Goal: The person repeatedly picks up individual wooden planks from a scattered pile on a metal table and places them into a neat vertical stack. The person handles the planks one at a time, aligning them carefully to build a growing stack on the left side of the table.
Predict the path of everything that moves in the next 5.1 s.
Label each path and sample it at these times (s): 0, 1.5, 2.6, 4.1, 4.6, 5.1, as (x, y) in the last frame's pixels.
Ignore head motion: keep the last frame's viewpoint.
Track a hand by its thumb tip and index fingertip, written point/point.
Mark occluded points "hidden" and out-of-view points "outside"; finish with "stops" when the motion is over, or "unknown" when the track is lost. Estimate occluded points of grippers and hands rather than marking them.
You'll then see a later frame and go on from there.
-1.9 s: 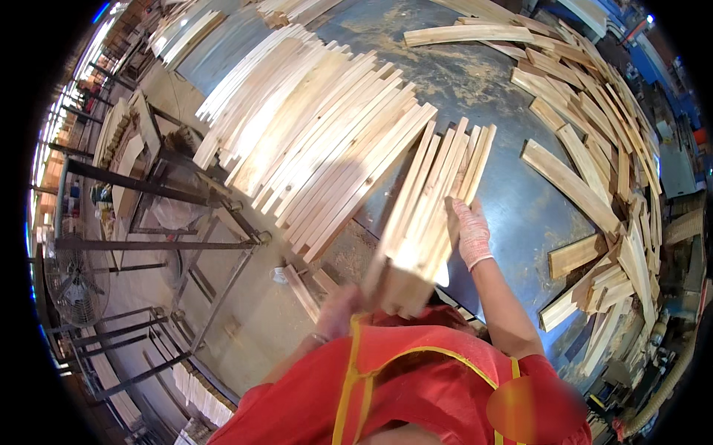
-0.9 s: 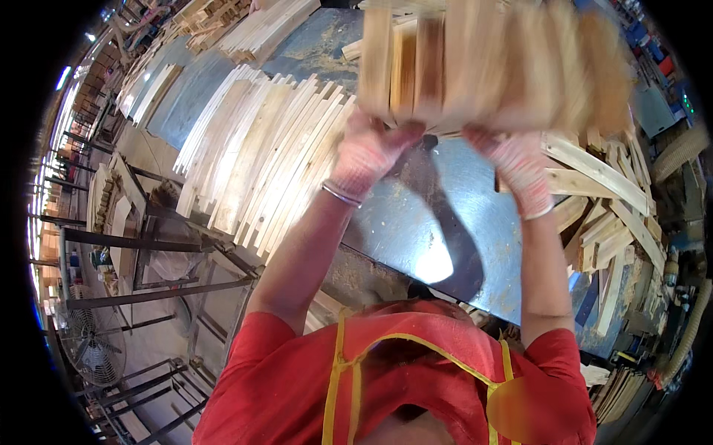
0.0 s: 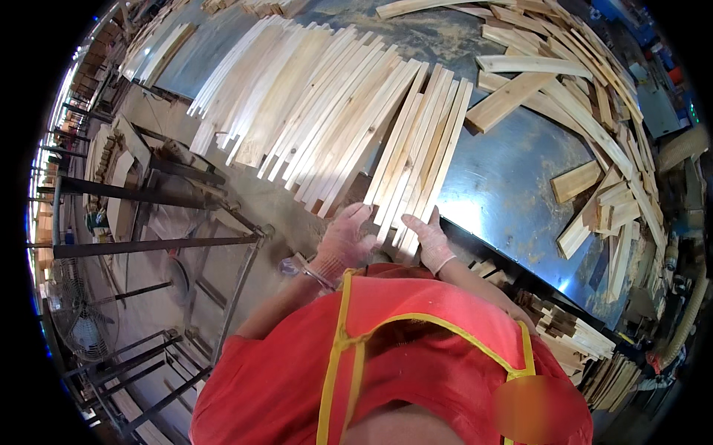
bundle of wooden planks: (421, 150) (409, 140) stops
wide pale wooden plank: hidden (422, 169) (355, 131) (278, 52) (260, 61) (260, 61)
wide tan wooden plank: hidden (500, 181) (510, 174) (324, 102) hidden hidden
left hand: (369, 234)/(367, 206) (381, 230)/(390, 236) (461, 224)/(467, 186) (254, 104)/(245, 89) (298, 109)/(297, 85) (291, 102)/(299, 88)
right hand: (404, 218)/(426, 206) (489, 231)/(509, 215) (482, 202)/(479, 205) (334, 115)/(345, 134) (302, 92)/(314, 96) (388, 43)/(397, 24)

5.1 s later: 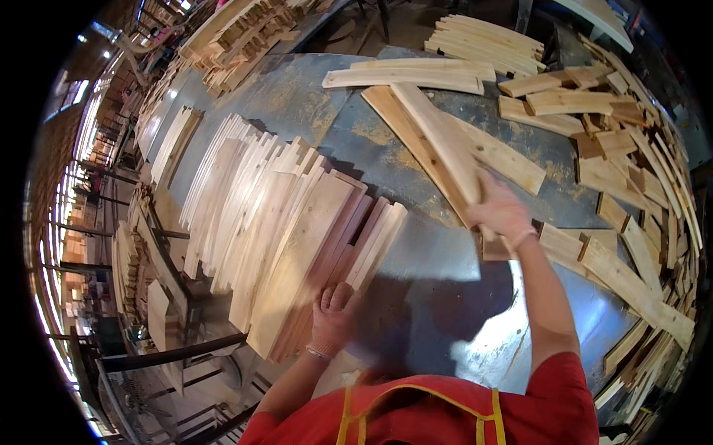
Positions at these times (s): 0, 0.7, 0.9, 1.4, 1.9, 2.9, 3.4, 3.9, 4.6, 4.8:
pair of long wooden planks: (437, 150) (423, 278) (382, 270) (378, 302) hidden hidden hidden hidden hidden hidden
long wooden plank: (633, 289) (633, 289) (633, 289) (592, 310) (519, 349) (427, 305) (431, 319) (431, 319) hidden hidden
pale wooden plank: hidden hidden hidden hidden (612, 310) (446, 334) (546, 381) (546, 381) hidden hidden
long grainy wooden plank: hidden hidden hidden hidden (587, 281) (587, 281) (604, 285) (566, 265) (471, 294) (476, 308)
wide wooden plank: hidden hidden hidden hidden hidden (606, 334) (613, 317) (625, 348) (536, 371) (536, 371)
tan wooden plank: hidden (551, 290) (551, 290) (551, 290) (551, 290) (551, 290) (551, 290) (540, 314) (390, 346) (390, 346)
left hand: (354, 311)/(361, 292) (388, 310)/(375, 277) (364, 305)/(361, 274) (439, 334)/(446, 297) (462, 355)/(472, 316) (383, 340)/(377, 322) (537, 295)/(560, 260) (519, 332)/(513, 310) (404, 368)/(378, 337) (402, 371)/(375, 348)
right hand: (473, 216)/(481, 169) (386, 353)/(410, 323) (396, 342)/(403, 301) (550, 299)/(556, 268) (602, 331)/(621, 285) (456, 315)/(483, 274) (609, 303)/(607, 298) (609, 338)/(610, 326) (422, 337)/(419, 315) (480, 320)/(470, 286)

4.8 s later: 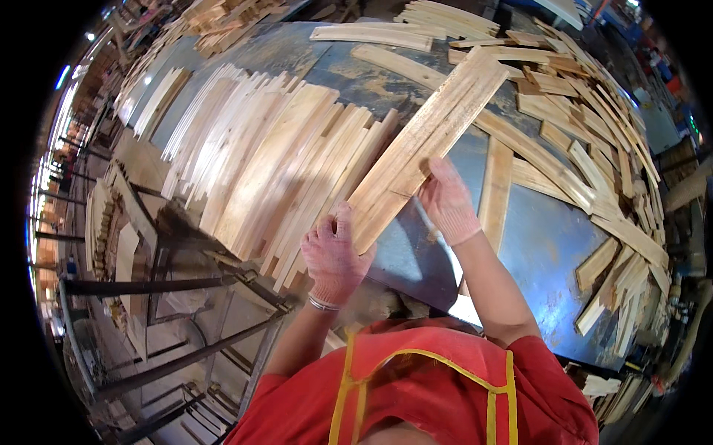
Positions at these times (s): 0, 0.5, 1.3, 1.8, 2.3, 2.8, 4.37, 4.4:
long grainy wooden plank: (429, 145) (433, 182) (453, 211) (384, 202) (360, 214) hidden hidden hidden
wide wooden plank: (494, 200) (494, 200) (494, 200) (494, 200) (494, 200) (434, 195) (322, 190) (324, 186)
tan wooden plank: (351, 184) (351, 184) (394, 190) (367, 203) hidden hidden hidden hidden
light wooden plank: (551, 187) (551, 187) (551, 187) (551, 187) (516, 173) (509, 190) (391, 224) (391, 224)
long wooden plank: (535, 156) (534, 157) (463, 199) (397, 198) (369, 215) hidden hidden hidden
left hand: (369, 244)/(343, 204) (404, 266)/(403, 244) (370, 265)/(360, 229) (347, 265)/(328, 238) (427, 272)/(424, 243) (429, 265)/(410, 236) (297, 233)/(301, 220) (289, 236)/(296, 221)
right hand: (434, 158)/(423, 142) (492, 176)/(503, 160) (456, 237)/(466, 218) (365, 249)/(376, 238) (537, 207)/(553, 178) (542, 235)/(549, 207) (430, 208)/(439, 178) (448, 199)/(458, 167)

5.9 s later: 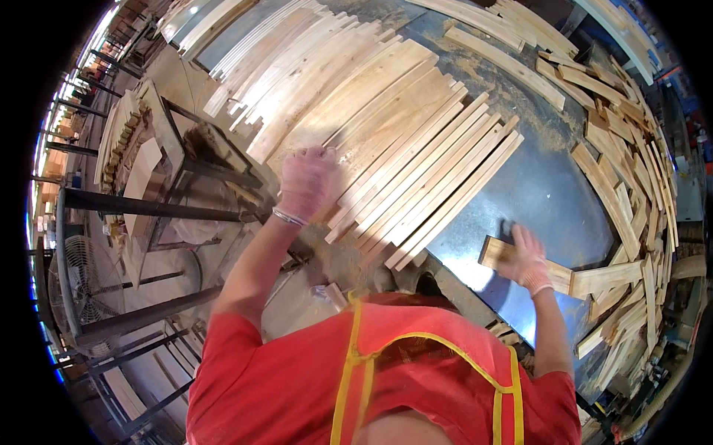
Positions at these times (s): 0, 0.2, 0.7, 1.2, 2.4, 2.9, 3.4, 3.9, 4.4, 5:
pale wooden plank: (529, 267) (539, 231) hidden hidden hidden hidden hidden hidden hidden hidden
bundle of wooden planks: (440, 189) (440, 189) (461, 197) (484, 184) (464, 182) (454, 186) (454, 186) (454, 186) (454, 186) hidden
tan wooden plank: hidden hidden hidden (616, 209) (587, 205) (555, 216) (497, 198) (497, 198) (497, 198) hidden
knotted wooden plank: hidden hidden hidden hidden hidden hidden (603, 242) (553, 256) (546, 234) (483, 197)
pale wooden plank: hidden hidden hidden hidden hidden hidden (655, 296) (655, 296) (600, 247) (491, 203)
left hand: (328, 171)/(332, 152) (351, 235)/(351, 217) (381, 271)/(375, 273) (483, 191)/(448, 158) (447, 225)/(456, 198) (445, 221)/(451, 198) (438, 244)/(439, 208) (497, 283)/(510, 243) (501, 279)/(490, 249) (450, 244)/(450, 218)
right hand: (501, 265)/(516, 227) (534, 257)/(552, 235) (478, 191)/(494, 186) (500, 182)/(509, 176) (580, 221)/(596, 200) (558, 233)/(550, 230) (496, 227)/(499, 198) (571, 237)/(575, 203) (585, 253)/(589, 230) (528, 196)/(533, 179)

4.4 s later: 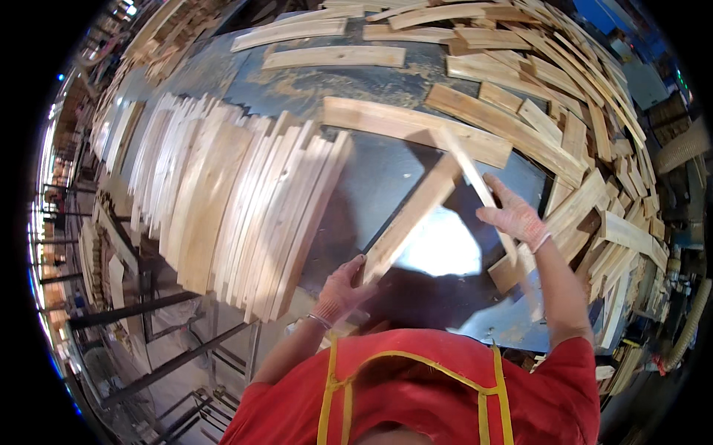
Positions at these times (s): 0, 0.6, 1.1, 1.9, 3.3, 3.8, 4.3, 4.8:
knotted wooden plank: (412, 217) (325, 212) hidden hidden hidden hidden hidden hidden
pale wooden plank: (487, 202) (336, 213) hidden hidden hidden hidden hidden hidden
wide wooden plank: (418, 126) (418, 126) (426, 135) (338, 208) hidden hidden hidden hidden
light wooden plank: (554, 228) (554, 228) (554, 228) (535, 262) (359, 232) (346, 243) stops
dark-streaked wooden plank: hidden hidden hidden hidden (567, 254) (563, 234) (621, 99) hidden
long brownish wooden plank: hidden hidden hidden hidden (555, 228) (555, 228) (555, 228) (499, 218)
light wooden plank: hidden hidden hidden hidden hidden (608, 139) (611, 140) (471, 228)
left hand: (377, 285)/(361, 256) (312, 270)/(298, 248) (299, 281)/(281, 254) (324, 264)/(314, 232) (336, 321)/(325, 291) (388, 304)/(391, 275) (450, 318)/(456, 299) (450, 300)/(435, 252)
right hand: (478, 215)/(487, 180) (374, 185)/(382, 162) (449, 173)/(466, 133) (519, 271)/(535, 262) (333, 305)/(341, 293) (558, 239)/(557, 236) (634, 123)/(626, 119) (483, 230)/(492, 220)

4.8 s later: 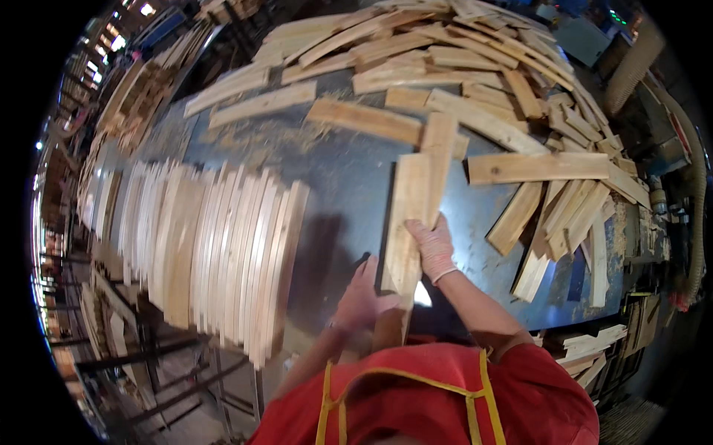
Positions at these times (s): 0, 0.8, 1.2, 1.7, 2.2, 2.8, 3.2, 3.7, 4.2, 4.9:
long brownish wooden plank: (426, 206) (299, 255) hidden hidden hidden hidden hidden hidden hidden hidden
light wooden plank: (405, 225) (282, 258) hidden hidden hidden hidden hidden hidden hidden hidden
tan wooden plank: hidden (475, 172) (443, 221) (432, 226) (319, 234) (303, 236) hidden hidden hidden hidden
knotted wooden plank: (538, 168) (538, 168) (538, 168) (483, 199) (326, 228) (317, 231) hidden hidden hidden hidden
orange-toned wooden plank: (384, 125) (384, 125) (384, 125) (384, 125) (384, 125) (361, 128) (365, 211) (322, 238) (322, 238) hidden
wide wooden plank: hidden hidden hidden hidden hidden (564, 180) (564, 180) (465, 208) (415, 232) (328, 234)
long pale wooden plank: hidden hidden hidden hidden hidden hidden hidden hidden (527, 145) (451, 124)
left hand: (396, 297)/(370, 254) (293, 311)/(279, 287) (396, 292)/(386, 256) (392, 285)/(375, 252) (336, 313)/(318, 292) (307, 294)/(293, 275) (312, 290)/(295, 269) (318, 292)/(313, 272) (318, 288)/(307, 266) (318, 298)/(310, 284)
right hand: (410, 221)/(424, 211) (401, 206)/(402, 179) (424, 237)/(422, 211) (492, 205)/(490, 194) (326, 289)/(327, 274) (407, 166)/(405, 159) (380, 259)/(373, 245) (461, 236)/(438, 207) (425, 250)/(423, 210) (455, 153)/(466, 121)

